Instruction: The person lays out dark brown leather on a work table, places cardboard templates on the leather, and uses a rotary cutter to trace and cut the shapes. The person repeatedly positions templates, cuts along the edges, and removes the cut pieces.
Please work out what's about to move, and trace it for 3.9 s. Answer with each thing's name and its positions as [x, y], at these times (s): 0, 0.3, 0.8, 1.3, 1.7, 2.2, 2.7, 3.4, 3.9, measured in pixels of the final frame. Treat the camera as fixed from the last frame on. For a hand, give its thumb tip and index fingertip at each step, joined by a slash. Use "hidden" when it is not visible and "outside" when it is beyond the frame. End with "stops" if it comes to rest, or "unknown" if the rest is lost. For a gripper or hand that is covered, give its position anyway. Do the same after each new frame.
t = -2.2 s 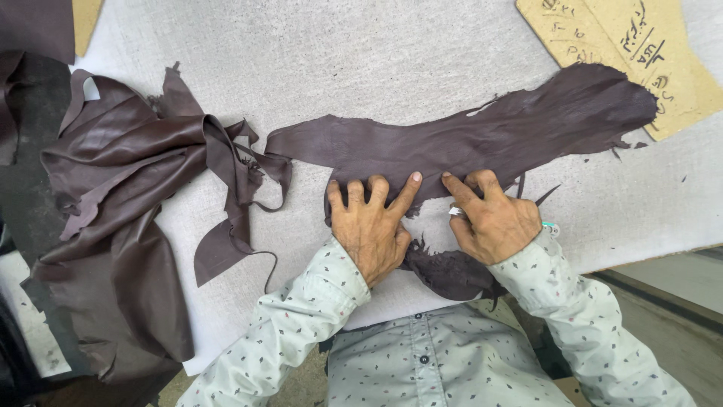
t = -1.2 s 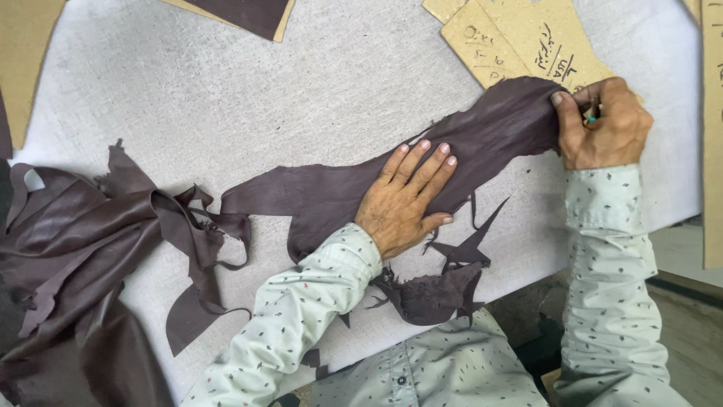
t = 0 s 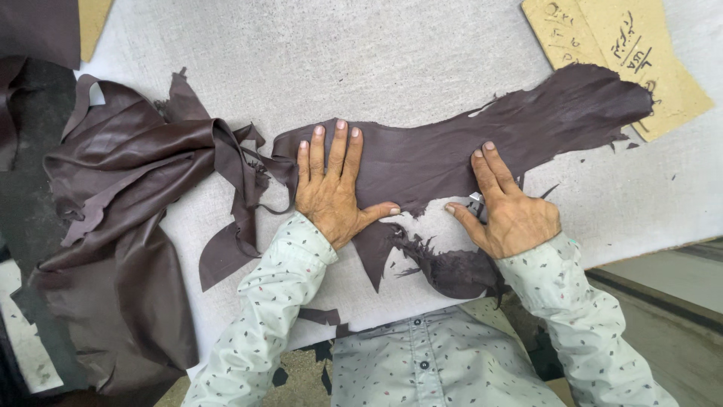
long dark brown leather piece: [469, 145] [470, 147] [458, 154] [453, 159] [460, 156] [489, 151] [482, 134] [470, 138] [499, 152]
cutter with teal handle: [497, 207] [474, 232] [466, 237] [486, 254] [509, 249] [598, 284] [575, 306] outside outside
left hand: [398, 217]/[354, 134] [397, 230]/[365, 145] [370, 263]/[373, 226] [374, 219]/[400, 177] [374, 222]/[407, 180] [422, 195]/[399, 156] [467, 213]/[436, 147] [421, 180]/[365, 138] [548, 282]/[518, 242]
right hand: [446, 208]/[476, 155] [415, 233]/[426, 182] [401, 232]/[420, 178] [426, 254]/[431, 203] [456, 256]/[445, 209] [561, 272]/[557, 242] [552, 298]/[539, 288] outside [699, 148]/outside

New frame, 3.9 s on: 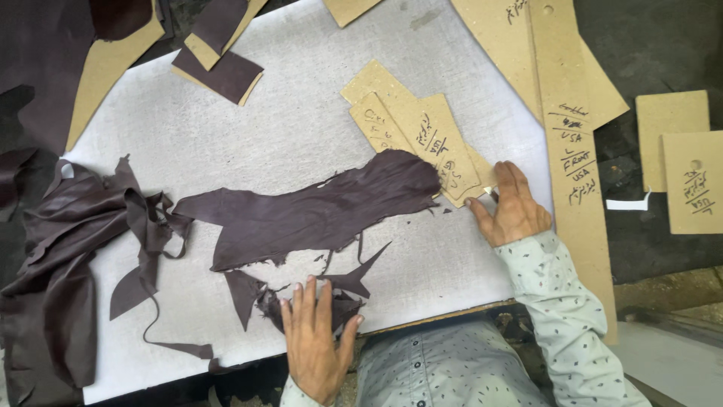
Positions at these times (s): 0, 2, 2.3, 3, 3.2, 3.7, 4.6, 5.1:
long dark brown leather piece: [316, 215] [316, 215] [316, 215] [305, 224] [315, 220] [331, 218] [331, 218] [370, 220]
ragged brown leather scrap: [311, 308] [284, 299] [245, 319] [239, 334] [238, 332] [244, 333] hidden hidden
cutter with teal handle: [493, 197] [547, 217] [464, 219] [206, 302] [195, 294] [269, 327] [439, 277] [470, 240]
tapered cardboard template marked USA: [436, 145] [473, 151] stops
wide rectangular cardboard template with hole: [384, 90] [444, 89] stops
left hand: [357, 322]/[323, 284] [268, 309]/[251, 289] [203, 336]/[180, 317] [187, 318]/[183, 298] [186, 318]/[182, 298] [195, 309]/[194, 294] [356, 283]/[333, 260] [409, 238]/[408, 226]
right hand: [475, 207]/[503, 167] [515, 194]/[535, 190] [444, 221]/[453, 204] [208, 306]/[198, 291] [199, 302]/[190, 285] [284, 331]/[267, 317] [420, 270]/[421, 249] [457, 230]/[451, 220]

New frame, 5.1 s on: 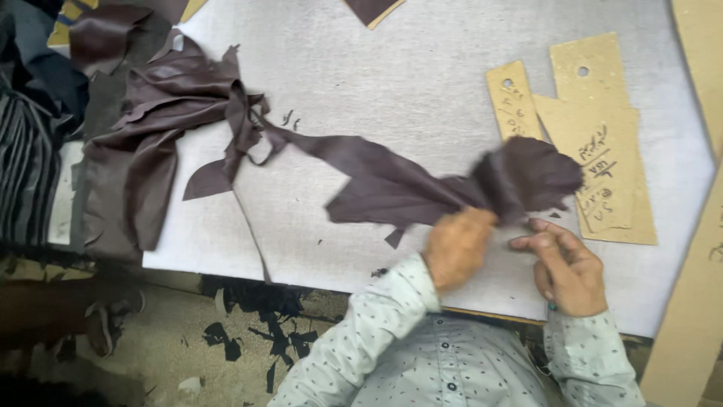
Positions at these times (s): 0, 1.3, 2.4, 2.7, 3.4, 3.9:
long dark brown leather piece: [446, 198] [448, 223] [506, 235] [510, 235] hidden hidden
large crumpled brown leather hide: [158, 124] [135, 142] [123, 122] [123, 122] [123, 122] [147, 158]
cutter with teal handle: [551, 254] [321, 163] [508, 280] [517, 263] [420, 218] [362, 191]
left hand: [488, 230]/[492, 218] [294, 163]/[291, 147] [464, 245]/[464, 235] [484, 264]/[488, 252] [222, 199]/[192, 186] [328, 239]/[333, 217]
right hand: [543, 240]/[534, 227] [327, 169]/[327, 157] [477, 265]/[485, 241] [489, 273]/[481, 239] [497, 146]/[499, 116] [333, 194]/[343, 178]

